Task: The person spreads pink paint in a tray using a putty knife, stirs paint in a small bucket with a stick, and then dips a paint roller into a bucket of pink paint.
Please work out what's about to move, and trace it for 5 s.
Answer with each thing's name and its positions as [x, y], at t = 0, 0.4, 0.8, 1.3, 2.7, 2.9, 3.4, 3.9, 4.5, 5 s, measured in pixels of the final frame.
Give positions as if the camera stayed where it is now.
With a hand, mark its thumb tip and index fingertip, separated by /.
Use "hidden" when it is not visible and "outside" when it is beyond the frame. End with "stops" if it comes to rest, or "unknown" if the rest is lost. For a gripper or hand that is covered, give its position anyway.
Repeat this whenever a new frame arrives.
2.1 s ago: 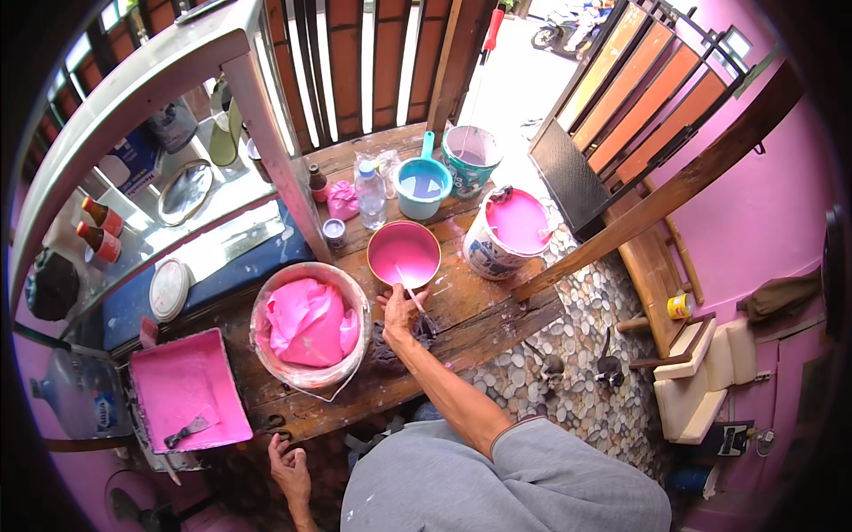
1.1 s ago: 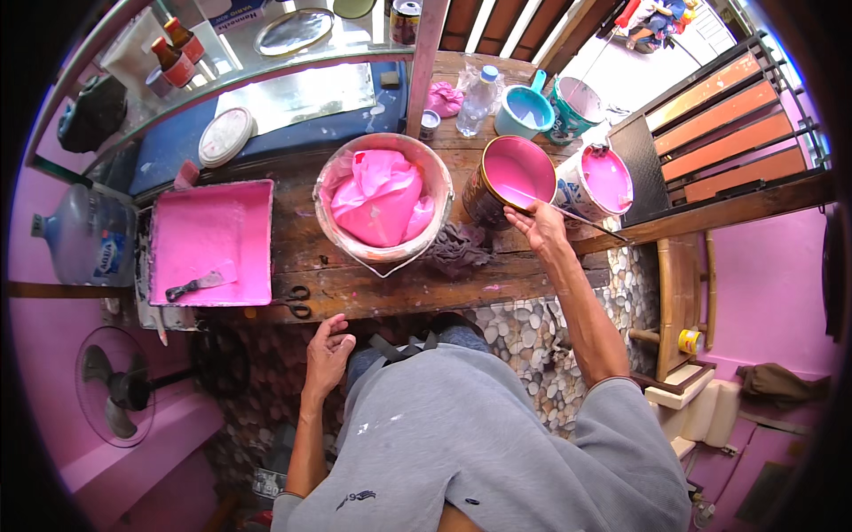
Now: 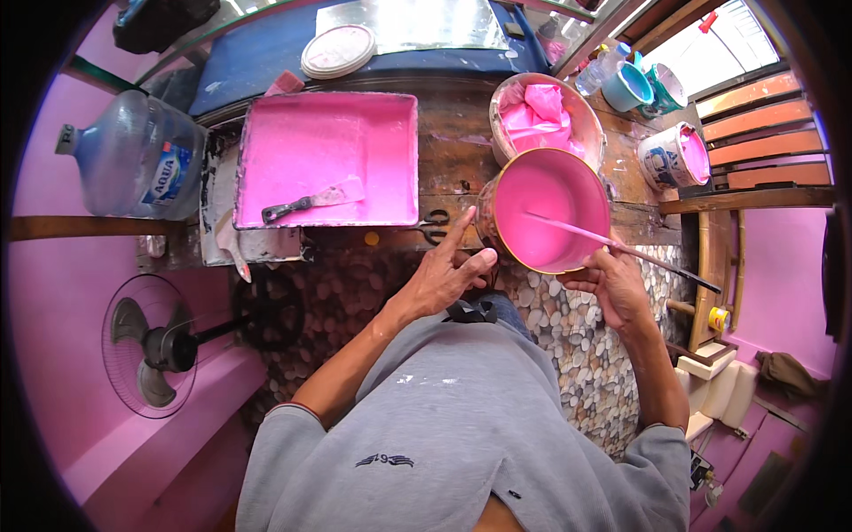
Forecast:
gold-rimmed tin can of pink paint: [546, 213] [474, 204] [463, 178] [468, 182] [454, 179] [456, 179] [460, 179] [459, 178] [458, 173] [443, 171]
thin paint stirring stick: [620, 247] [555, 215] [541, 185] [540, 169] [405, 137] [403, 134] [405, 137] [390, 138] [369, 114] [349, 110]
left hand: [489, 252]/[469, 212] [439, 238]/[425, 209] [456, 216]/[430, 174] [439, 211]/[428, 195] [430, 199]/[434, 189] [432, 199]/[435, 188] [435, 198]/[436, 187] [357, 101]/[364, 105] [347, 78]/[365, 78] [329, 78]/[344, 77]
right hand: [589, 256]/[587, 226] [513, 230]/[509, 208] [498, 205]/[495, 198] [506, 199]/[500, 197] [487, 174]/[486, 176] [489, 174]/[488, 177] [497, 178]/[495, 181] [495, 176]/[491, 175] [491, 161]/[492, 167] [471, 154]/[475, 163]

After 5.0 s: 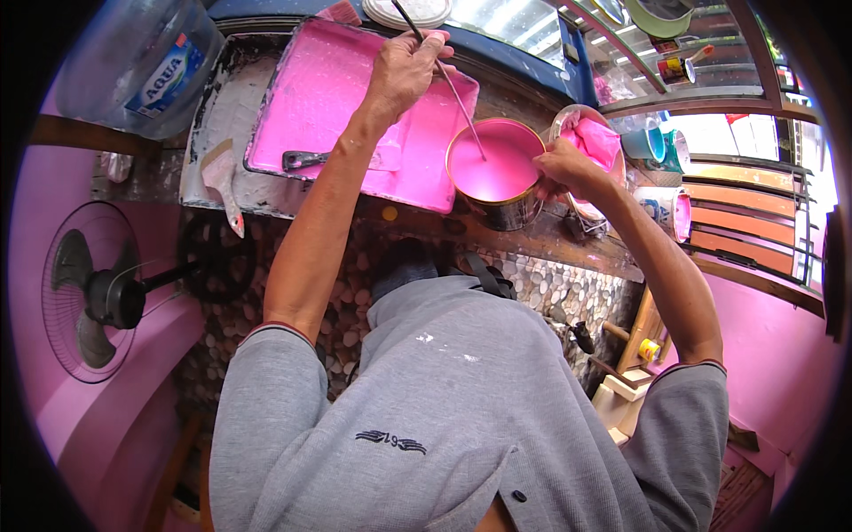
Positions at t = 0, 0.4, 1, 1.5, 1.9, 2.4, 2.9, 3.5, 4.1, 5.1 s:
gold-rimmed tin can of pink paint: [497, 170] [496, 169] [494, 169] [494, 168] [494, 166] [492, 166] [493, 166] [494, 166] [507, 176] [604, 298]
thin paint stirring stick: [446, 77] [440, 72] [438, 76] [436, 79] [437, 78] [437, 79] [444, 86] [443, 89] [471, 101] [616, 263]
right hand: [532, 165]/[530, 174] [529, 157]/[527, 166] [528, 154]/[529, 162] [525, 148]/[526, 157] [523, 144]/[524, 152] [525, 143]/[524, 148] [526, 145]/[525, 152] [526, 145]/[527, 154] [545, 186]/[539, 191] [608, 313]/[605, 292]

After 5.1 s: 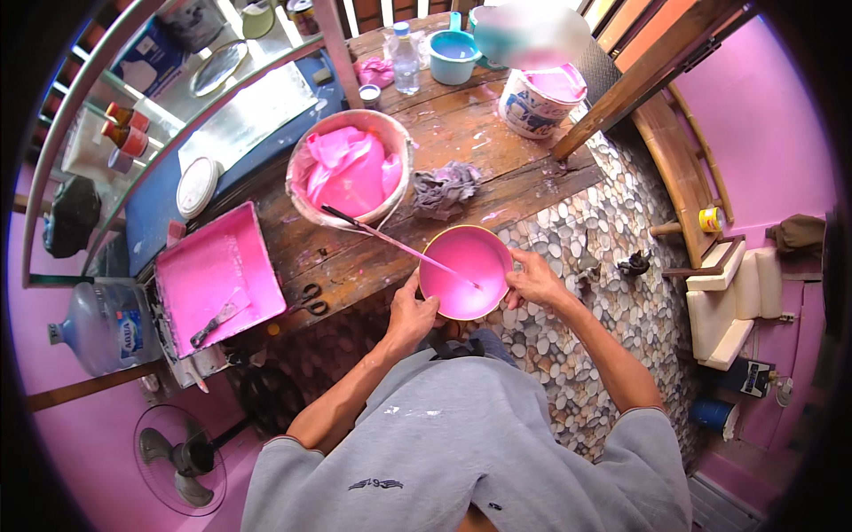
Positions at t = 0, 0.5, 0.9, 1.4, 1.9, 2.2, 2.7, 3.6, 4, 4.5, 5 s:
gold-rimmed tin can of pink paint: [466, 273] [503, 165] [490, 139] [488, 116] [480, 98] [484, 107] stops
thin paint stirring stick: [399, 245] [465, 147] [460, 127] [464, 120] [472, 108] stops
left hand: [437, 298]/[429, 267] [471, 192]/[466, 183] [447, 153]/[442, 148] [453, 145]/[437, 139] [444, 146]/[436, 150] [464, 221]/[459, 235] [596, 257]/[604, 263] [534, 48]/[524, 49] [482, 32]/[458, 39] [474, 27]/[474, 33] [475, 24]/[484, 44]
right hand: [508, 277]/[497, 253] [616, 258]/[603, 260] [658, 310]/[644, 311] [665, 260]/[656, 263] [662, 215]/[657, 218] [653, 168]/[649, 167] [575, 24]/[565, 12] outside outside outside outside

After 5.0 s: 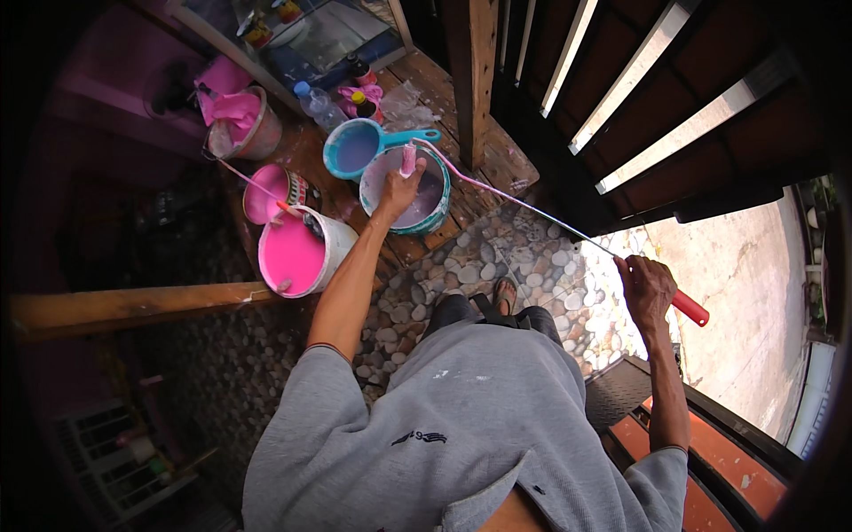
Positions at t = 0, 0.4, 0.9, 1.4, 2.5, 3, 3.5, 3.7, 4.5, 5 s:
long paint roller with red handle: [549, 218] [550, 218] [483, 164] [551, 213] [554, 229] [555, 224] [547, 209] [513, 178] [528, 252] [527, 256]
left hand: [426, 163]/[414, 188] [417, 216]/[408, 210] [426, 205]/[415, 210] [421, 177]/[419, 181] [421, 162]/[414, 179] [427, 175]/[418, 193] [425, 202]/[409, 205] [421, 202]/[411, 205] [416, 162]/[412, 168] [426, 180]/[419, 189]
right hand: [618, 260]/[629, 269] [614, 241]/[629, 249] [517, 144]/[520, 147] [622, 239]/[635, 249] [619, 264]/[634, 275] [619, 259]/[633, 270] [589, 215]/[596, 220] [539, 179]/[547, 192] [586, 295]/[591, 303] [581, 302]/[589, 312]

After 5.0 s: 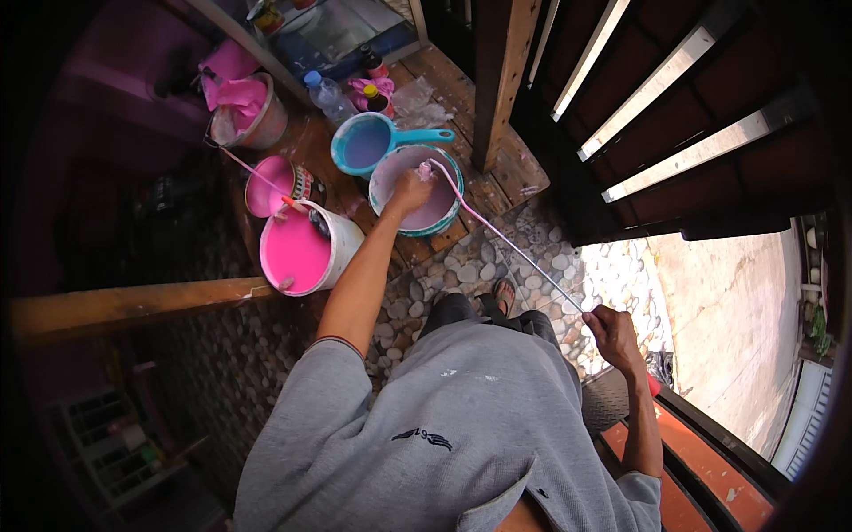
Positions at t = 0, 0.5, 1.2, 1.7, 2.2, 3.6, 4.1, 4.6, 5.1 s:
long paint roller with red handle: [535, 265] [552, 235] [557, 252] [522, 178] [566, 228] [539, 268] [543, 265] [547, 265] [551, 257]
left hand: [436, 180]/[428, 189] [441, 193]/[429, 207] [424, 189]/[428, 183] [421, 208]/[411, 212] [431, 179]/[434, 187] [433, 172]/[427, 186] [435, 179]/[426, 192] [440, 176]/[435, 182] [443, 172]/[436, 178]
right hand: [588, 315]/[594, 325] [598, 307]/[602, 319] [617, 284]/[628, 291] [554, 159]/[548, 160] [625, 246]/[625, 252] [589, 313]/[599, 324] [591, 311]/[600, 324] [595, 310]/[606, 323] [606, 305]/[619, 316]

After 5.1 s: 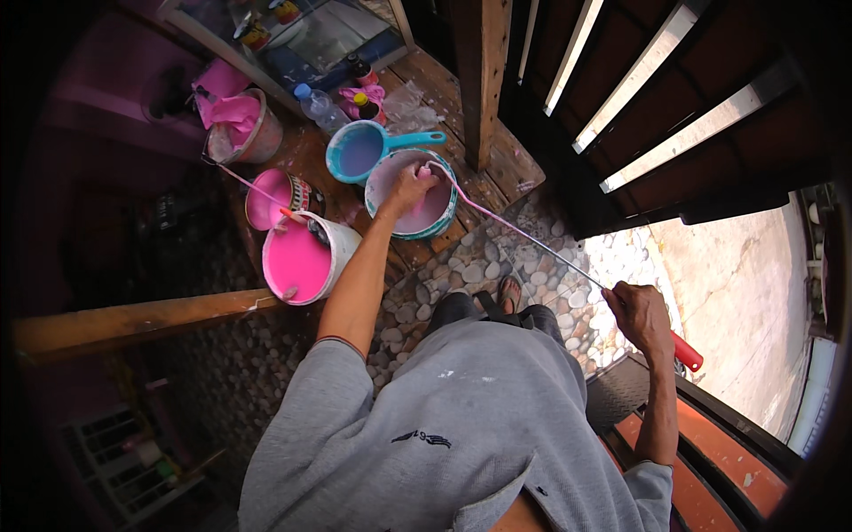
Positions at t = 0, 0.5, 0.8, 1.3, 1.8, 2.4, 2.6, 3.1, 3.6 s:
long paint roller with red handle: [549, 250] [564, 242] [557, 209] [538, 187] [552, 234] stops
left hand: [436, 174]/[430, 180] [433, 184]/[432, 186] [426, 207]/[421, 211] [423, 202]/[414, 198] [429, 193]/[416, 189] [421, 157]/[428, 162] [410, 155]/[419, 158] [422, 160]/[421, 167] [428, 168]/[425, 177]
right hand: [607, 295]/[621, 305] [619, 277]/[630, 279] [588, 200]/[586, 197] [581, 184]/[594, 193] [619, 270]/[626, 279] [626, 272]/[632, 280] [624, 266]/[631, 275] [624, 268]/[632, 275] [626, 275]/[632, 282]

